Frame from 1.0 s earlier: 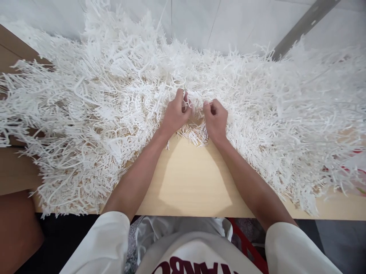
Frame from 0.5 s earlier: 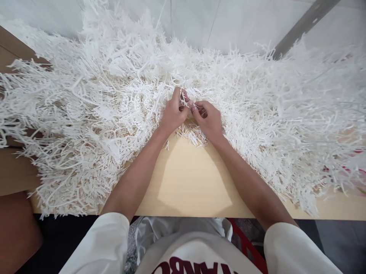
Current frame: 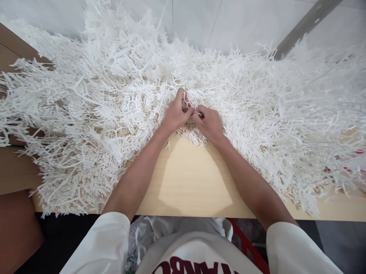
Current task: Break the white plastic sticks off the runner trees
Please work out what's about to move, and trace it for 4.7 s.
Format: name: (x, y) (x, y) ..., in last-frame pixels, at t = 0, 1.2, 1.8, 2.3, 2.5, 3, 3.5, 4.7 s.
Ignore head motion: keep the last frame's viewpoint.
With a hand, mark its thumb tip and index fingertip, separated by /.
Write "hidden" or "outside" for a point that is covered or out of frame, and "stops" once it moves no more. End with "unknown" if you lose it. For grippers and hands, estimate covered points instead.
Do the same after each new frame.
white plastic runner tree: (186, 101) (185, 101) (190, 110) (189, 106) (190, 107) (192, 110) (189, 108) (187, 106)
left hand: (197, 106)/(190, 99) (192, 97)/(192, 95) (188, 114)/(198, 111) (190, 107)/(193, 109) (185, 110)/(193, 108) (185, 115)/(197, 111) (184, 111)/(195, 107) (183, 105)/(190, 105)
right hand: (194, 113)/(199, 118) (193, 105)/(195, 109) (207, 100)/(208, 113) (208, 98)/(204, 98) (197, 103)/(198, 108) (217, 100)/(210, 106) (198, 103)/(197, 107) (188, 115)/(195, 123)

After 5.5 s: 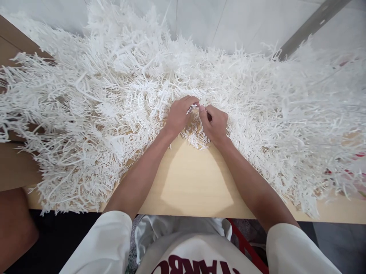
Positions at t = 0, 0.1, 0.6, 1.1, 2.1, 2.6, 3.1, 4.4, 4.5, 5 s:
white plastic runner tree with sticks: hidden hidden hidden hidden hidden (188, 104) (194, 110) (202, 116) (194, 119) (194, 123)
left hand: (188, 109)/(199, 106) (188, 110)/(200, 107) (197, 100)/(199, 97) (199, 105)/(200, 96) (208, 98)/(205, 87) (195, 107)/(188, 104) (198, 105)/(195, 84) (210, 120)/(205, 114) (201, 115)/(200, 108) (192, 112)/(199, 115)
right hand: (202, 106)/(208, 120) (204, 106)/(210, 120) (219, 99)/(210, 99) (195, 106)/(199, 93) (222, 95)/(216, 90) (228, 83)/(221, 77) (199, 109)/(203, 115) (209, 95)/(211, 93) (210, 97)/(216, 84) (198, 129)/(195, 122)

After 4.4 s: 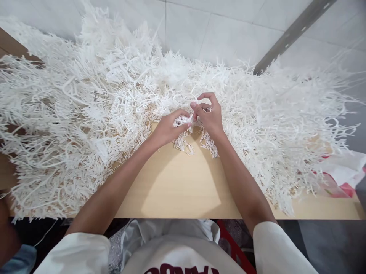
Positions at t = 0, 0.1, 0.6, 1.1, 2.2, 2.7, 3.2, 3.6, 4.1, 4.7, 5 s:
white plastic runner tree with sticks: (186, 120) (179, 124) (178, 127) (180, 123) (184, 126) (185, 129) (184, 128) (184, 129) (186, 130) (185, 125) (185, 126)
left hand: (192, 124)/(189, 118) (184, 120)/(184, 113) (174, 116)/(182, 119) (188, 121)/(180, 122) (190, 125)/(191, 125) (187, 127)/(186, 128) (191, 125)/(191, 125) (190, 126)/(191, 128) (189, 125)/(190, 127) (190, 121)/(190, 122) (190, 124)/(190, 125)
right hand: (191, 102)/(195, 100) (191, 104)/(197, 92) (182, 132)/(180, 126) (186, 127)/(188, 124) (194, 124)/(193, 120) (195, 131)/(196, 136) (190, 124)/(189, 124) (193, 124)/(192, 130) (195, 126)/(197, 136) (189, 126)/(190, 121) (191, 126)/(191, 129)

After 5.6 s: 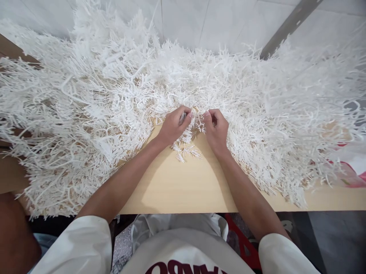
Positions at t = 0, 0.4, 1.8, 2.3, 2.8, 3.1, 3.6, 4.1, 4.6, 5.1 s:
white plastic runner tree with sticks: (186, 117) (187, 117) (185, 117) (185, 118) (186, 118) (178, 112) (186, 119) (177, 112) (181, 114) (181, 116)
left hand: (192, 114)/(191, 117) (193, 114)/(192, 116) (192, 114)/(191, 115) (196, 114)/(190, 119) (194, 113)/(187, 118) (186, 105)/(182, 112) (197, 116)/(190, 121) (188, 106)/(183, 114) (189, 108)/(184, 114) (185, 104)/(184, 115)
right hand: (206, 112)/(204, 118) (192, 121)/(191, 122) (195, 121)/(194, 123) (189, 124)/(192, 127) (193, 129)/(195, 135) (196, 123)/(194, 124) (192, 125)/(196, 134) (193, 123)/(192, 123) (191, 134)/(197, 143) (190, 122)/(189, 122)

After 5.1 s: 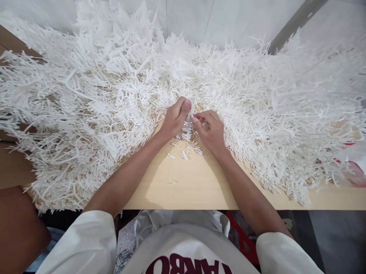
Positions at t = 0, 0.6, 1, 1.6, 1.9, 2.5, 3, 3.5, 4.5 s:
white plastic runner tree with sticks: (186, 113) (187, 106) (186, 104) (188, 108) (192, 114) (190, 112) (192, 115) (194, 114) (179, 105)
left hand: (191, 100)/(189, 111) (195, 103)/(193, 101) (195, 103)/(190, 103) (194, 105)/(197, 102) (196, 115)/(197, 113) (194, 111)/(191, 115) (197, 116)/(197, 115) (202, 113)/(198, 114) (186, 104)/(185, 110)
right hand: (195, 118)/(194, 118) (179, 151)/(169, 154) unknown

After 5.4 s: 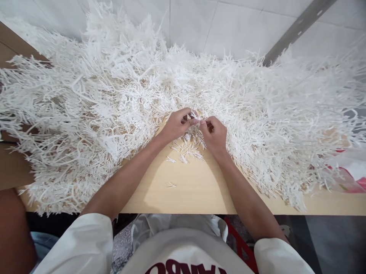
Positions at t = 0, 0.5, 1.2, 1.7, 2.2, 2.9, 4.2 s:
white plastic runner tree with sticks: (193, 117) (181, 112) (193, 120) (193, 122) (178, 111) (195, 121) (195, 125)
left hand: (205, 120)/(194, 120) (193, 110)/(184, 116) (200, 122)/(198, 123) (197, 124)/(192, 126) (186, 106)/(182, 112) (199, 122)/(200, 120) (196, 125)/(199, 124)
right hand: (201, 120)/(204, 128) (193, 140)/(195, 146) (201, 120)/(200, 125) (200, 126)/(201, 130) (195, 135)/(196, 138) (203, 119)/(201, 120) (201, 124)/(201, 127)

